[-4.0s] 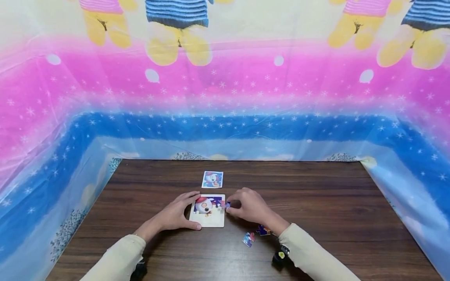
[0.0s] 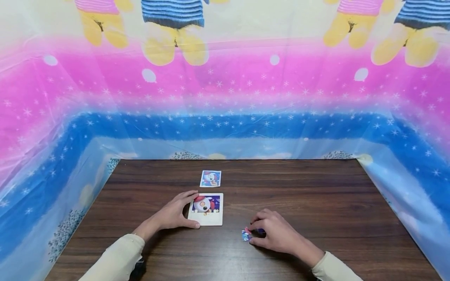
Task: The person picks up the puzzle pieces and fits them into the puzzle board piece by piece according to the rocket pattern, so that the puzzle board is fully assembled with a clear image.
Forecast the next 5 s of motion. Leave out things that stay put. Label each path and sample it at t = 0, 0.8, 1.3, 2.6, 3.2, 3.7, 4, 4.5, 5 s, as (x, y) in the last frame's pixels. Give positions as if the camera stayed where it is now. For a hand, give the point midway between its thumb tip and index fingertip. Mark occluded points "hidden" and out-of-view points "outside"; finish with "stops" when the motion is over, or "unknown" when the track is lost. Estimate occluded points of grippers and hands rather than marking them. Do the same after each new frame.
light blue and red puzzle piece: (247, 235) (247, 233) (247, 233) (203, 207) (197, 214) stops
right hand: (243, 231) (243, 228) (243, 229) (203, 207) (197, 211) (195, 209) (194, 211) (193, 212) (202, 205)

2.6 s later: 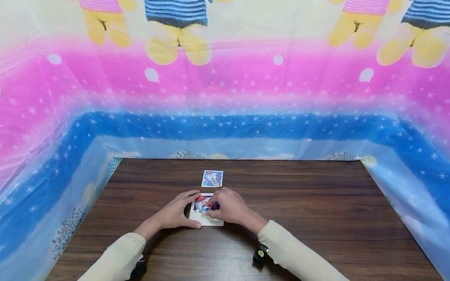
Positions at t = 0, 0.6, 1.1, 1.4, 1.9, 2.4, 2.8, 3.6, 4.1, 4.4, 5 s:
light blue and red puzzle piece: (205, 207) (198, 214) stops
right hand: (204, 207) (198, 211) (197, 209) (195, 211) (195, 212) (204, 205) (229, 202) (254, 216) (259, 224) stops

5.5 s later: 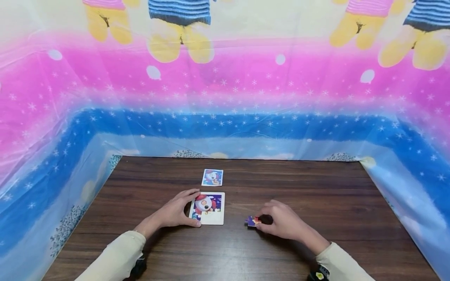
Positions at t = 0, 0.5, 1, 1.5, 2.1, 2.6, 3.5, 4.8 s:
dark blue and red puzzle piece: (252, 222) (229, 215) (212, 214) (207, 215) stops
right hand: (250, 218) (227, 212) (210, 210) (206, 212) (206, 212) (212, 207) (264, 211) (271, 227)

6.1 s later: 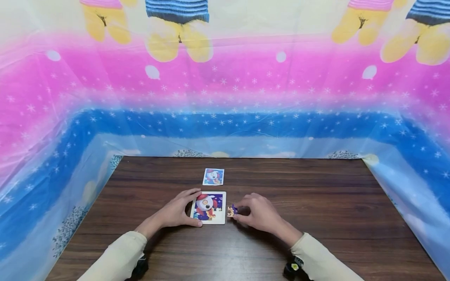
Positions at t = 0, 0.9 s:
orange and purple puzzle piece: (232, 212) (218, 215)
right hand: (229, 209) (215, 212)

